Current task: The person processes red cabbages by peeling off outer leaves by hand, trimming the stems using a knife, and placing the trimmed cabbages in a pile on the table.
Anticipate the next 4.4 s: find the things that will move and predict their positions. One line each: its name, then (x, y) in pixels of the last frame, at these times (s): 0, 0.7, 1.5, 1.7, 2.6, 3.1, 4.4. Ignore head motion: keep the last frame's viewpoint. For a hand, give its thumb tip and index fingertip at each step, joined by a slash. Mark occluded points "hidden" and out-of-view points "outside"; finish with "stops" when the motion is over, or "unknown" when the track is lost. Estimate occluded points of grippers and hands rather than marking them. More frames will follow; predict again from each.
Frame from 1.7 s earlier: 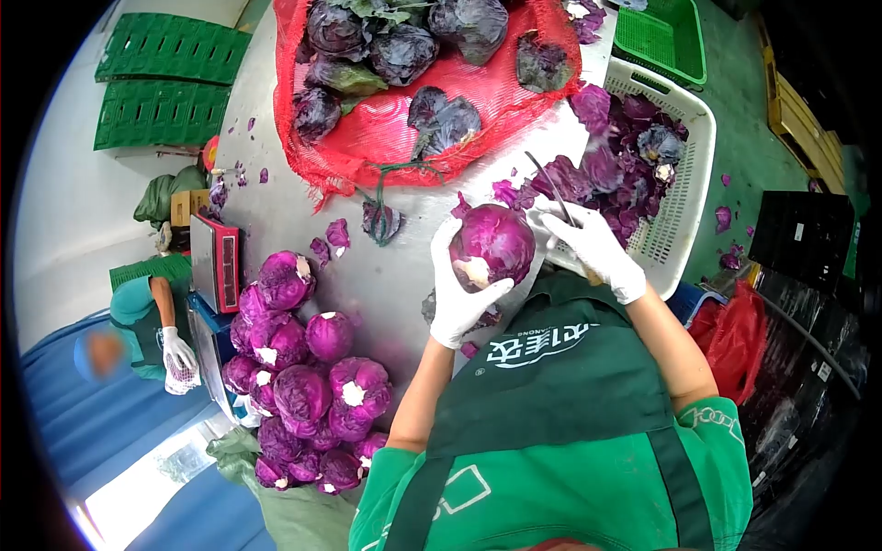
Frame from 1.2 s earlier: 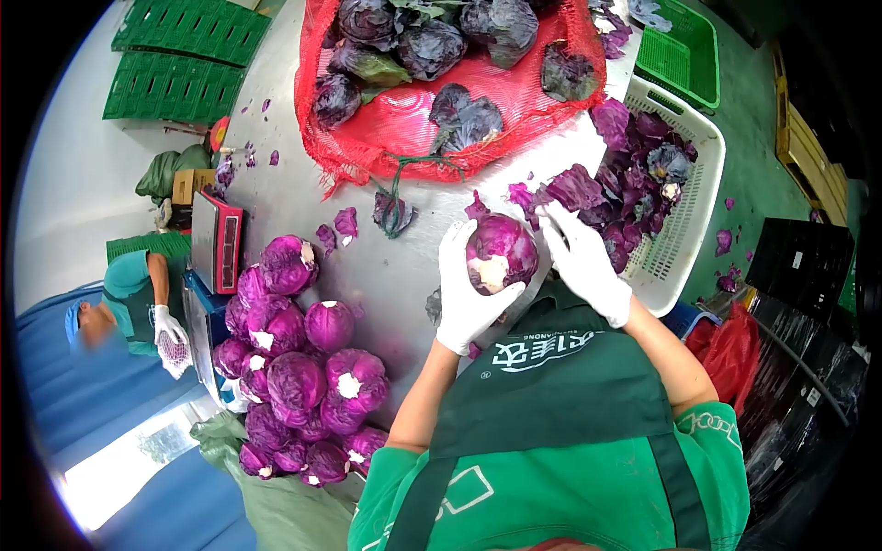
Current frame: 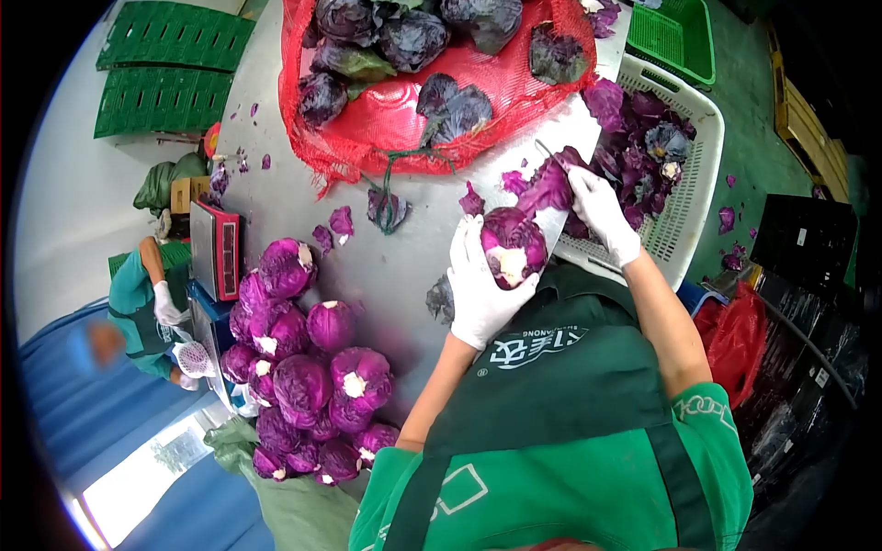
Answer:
curved knife with wooden handle: (562, 168) (540, 189) (507, 220) (501, 228) (547, 226) (525, 226) (509, 241)
red cabbage: (510, 248) (512, 254) (498, 277) (498, 284) (487, 275) (482, 261) (455, 240)
left hand: (530, 280)/(473, 220) (521, 291)/(488, 216) (508, 302)/(469, 247) (505, 308)/(466, 254) (500, 293)/(453, 250) (417, 267)/(457, 239) (472, 268)/(432, 228)
right hand: (568, 175)/(560, 175) (560, 160)/(558, 147) (518, 242)/(506, 204) (510, 252)/(500, 223) (527, 256)/(533, 252) (513, 231)/(496, 224) (474, 265)/(482, 197)

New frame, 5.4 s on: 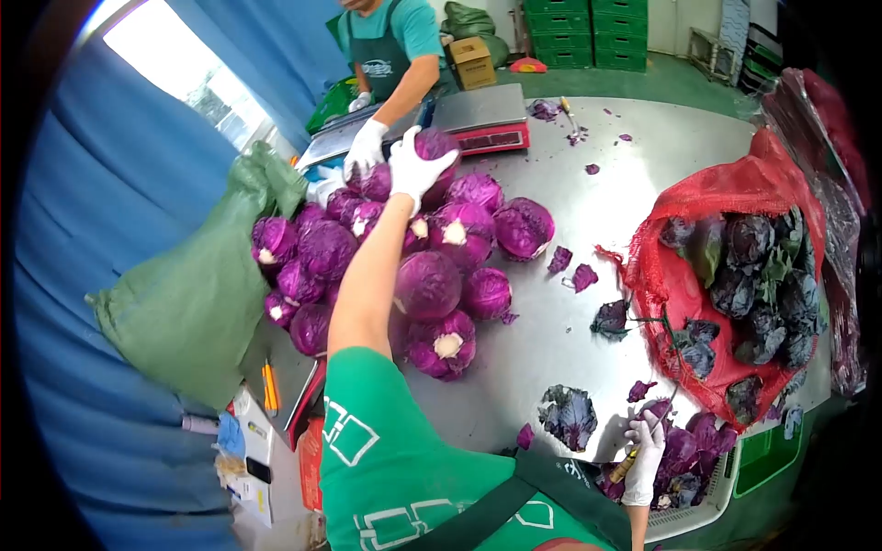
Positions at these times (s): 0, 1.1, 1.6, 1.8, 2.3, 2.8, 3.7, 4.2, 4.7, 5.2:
curved knife with wooden handle: (642, 441) (691, 501) (673, 523) (666, 533) (662, 522) (676, 530) (723, 473) (718, 432) (722, 463) (725, 493)
red cabbage: (434, 154) (483, 194) stops
red cabbage: (735, 292) (735, 292) (735, 292) (735, 292) (735, 292) (735, 292) (730, 306) (712, 414) (679, 430) (683, 409)
left hand: (454, 157)/(418, 128) (609, 293)/(601, 261) (672, 454)/(691, 437) (560, 421)/(574, 384) (652, 484)/(658, 469) (720, 302)/(717, 299) (733, 320)/(726, 274) (696, 430)/(729, 386) (668, 445)/(673, 415) (682, 421)/(705, 385)
right hand: (641, 422)/(644, 412) (705, 487)/(717, 480) (681, 509)/(693, 507) (674, 519)/(681, 513) (681, 505)/(690, 499) (687, 514)/(694, 510) (733, 452)/(739, 443) (702, 427)/(720, 426) (698, 447)/(704, 435) (726, 472)/(740, 472)

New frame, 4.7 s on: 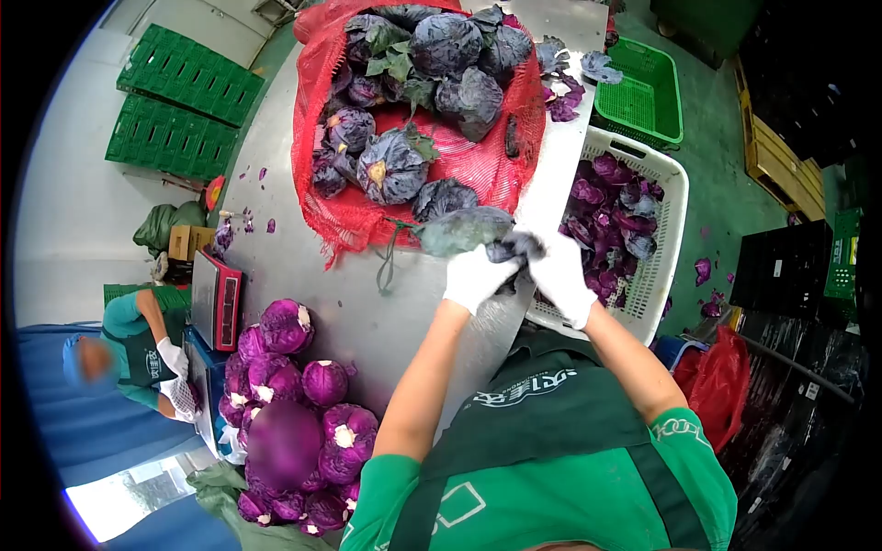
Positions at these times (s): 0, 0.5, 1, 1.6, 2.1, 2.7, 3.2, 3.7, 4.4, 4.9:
curved knife with wooden handle: (571, 210) (616, 214) (517, 251) (505, 262) (517, 267) (501, 273) (498, 286) (484, 316) (503, 304) (498, 288)
red cabbage: (502, 256) (481, 244) (480, 249) (476, 275) (460, 316) (478, 296) (474, 306) (482, 324) (479, 316) (475, 314)
left hand: (519, 270)/(493, 249) (493, 250)/(474, 202) (493, 249)/(485, 228) (492, 292)/(475, 255) (485, 339)/(428, 307) (499, 323)/(441, 290) (500, 329)/(450, 289) (504, 347)/(450, 305) (503, 329)/(441, 311) (505, 333)/(449, 299)
right hand: (532, 239)/(521, 228) (586, 208)/(600, 184) (519, 274)/(525, 268) (511, 280)/(514, 267) (513, 282)/(517, 266) (484, 302)/(496, 273) (513, 309)/(512, 295) (502, 334)/(501, 301) (517, 303)/(510, 287) (488, 324)/(500, 294)

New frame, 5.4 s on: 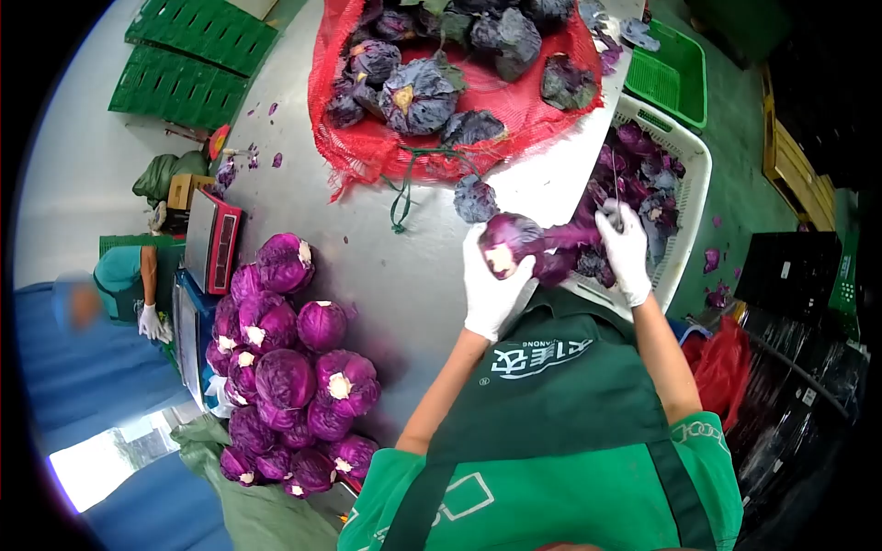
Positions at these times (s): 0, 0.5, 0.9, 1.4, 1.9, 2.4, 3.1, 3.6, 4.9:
curved knife with wooden handle: (616, 204) (540, 238) (540, 223) (613, 224) (542, 214) (577, 235) (550, 222) hidden (616, 173)
red cabbage: (509, 245) (531, 230) (535, 227) (535, 241) (551, 244) (538, 235) (513, 264) (497, 252) (499, 256)
left hand: (528, 258)/(480, 226) (558, 258)/(510, 205) (557, 254)/(514, 197) (549, 278)/(513, 212) (552, 274)/(539, 200) (561, 272)/(514, 206) (529, 294)/(481, 243) (515, 271)/(474, 225) (509, 267)/(478, 229)
right hand: (596, 220)/(599, 211) (553, 259)/(559, 215) (555, 241)/(558, 204) (604, 186)/(607, 171) (572, 219)/(575, 211) (555, 245)/(565, 226) (526, 227)/(540, 223) (539, 214)/(553, 174) (604, 190)/(607, 182)

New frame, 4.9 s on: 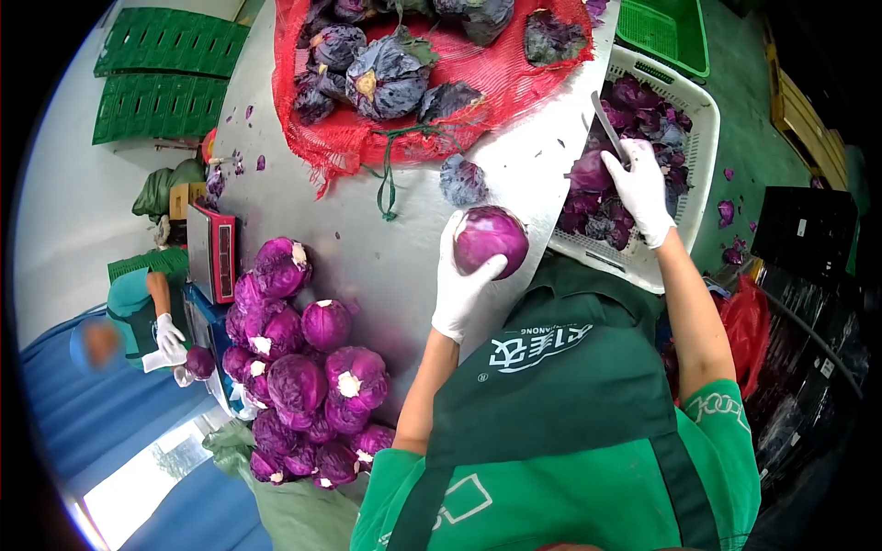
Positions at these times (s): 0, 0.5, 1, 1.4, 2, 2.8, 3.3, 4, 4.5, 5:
curved knife with wooden handle: (615, 138) (523, 228) (519, 243) (519, 222) (519, 205) (522, 236) (573, 187) (519, 210) (503, 252) (543, 209)
red cabbage: (491, 242) (507, 245) (514, 242) (514, 243) (514, 250) (497, 251) (492, 254) (491, 270) (477, 277) (452, 274)
left hand: (500, 255)/(466, 215) (535, 274)/(480, 220) (539, 272)/(498, 213) (536, 271)/(497, 217) (522, 280)/(495, 210) (520, 279)/(480, 225) (512, 286)/(472, 233) (520, 295)/(481, 239) (508, 297)/(459, 246) (417, 287)/(458, 233)
right hand: (602, 158)/(605, 148) (540, 250)/(530, 222) (533, 257)/(531, 214) (536, 243)/(528, 217) (521, 249)/(526, 199) (519, 265)/(520, 230) (567, 215)/(562, 194) (533, 221)/(541, 218) (512, 270)/(516, 249) (514, 216)/(504, 186)

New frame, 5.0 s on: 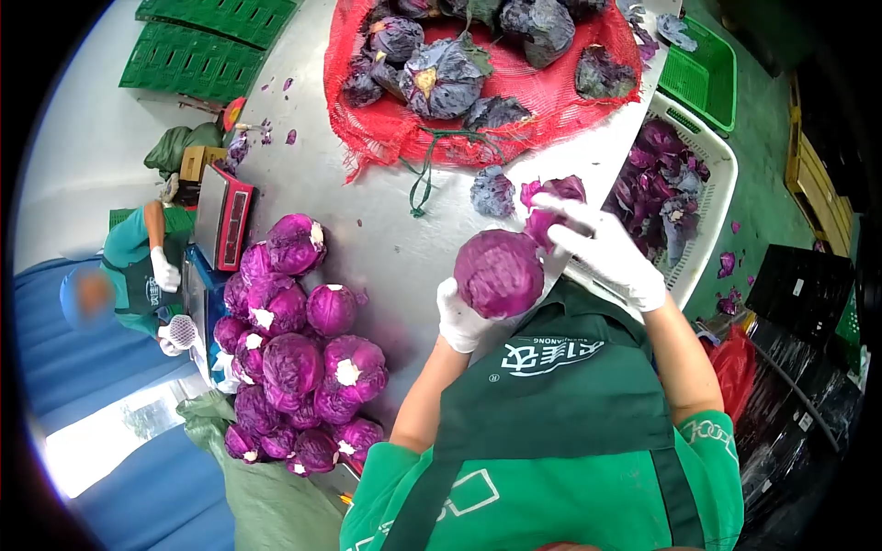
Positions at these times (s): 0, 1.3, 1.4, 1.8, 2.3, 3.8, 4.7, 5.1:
curved knife with wooden handle: (579, 230) (544, 246) (553, 244) (550, 261) (555, 211) (566, 188) (618, 187) (688, 178)
red cabbage: (499, 273) (276, 313) (202, 353) (189, 373) (200, 338) (200, 338) hidden hidden
red cabbage: (441, 79) (441, 79) (441, 79) (441, 79) (441, 79) (513, 215) (542, 198) (540, 202)
blue-grey cabbage leaf: (492, 191) (492, 191) (492, 191) (492, 191) (555, 171) hidden hidden hidden
left hand: (450, 283)/(492, 239) (303, 287)/(308, 250) (230, 293)/(239, 269) (229, 318)/(201, 317) (270, 165)/(261, 149) (532, 247)/(473, 190) (561, 189)/(522, 151) (549, 197)/(545, 153)
right hand: (553, 232)/(546, 203) (510, 214)/(506, 196) (516, 213)/(510, 201) (510, 235)/(508, 228) (545, 207)/(545, 169) (540, 211)/(543, 179) (606, 181)/(611, 171) (661, 191)/(674, 176)

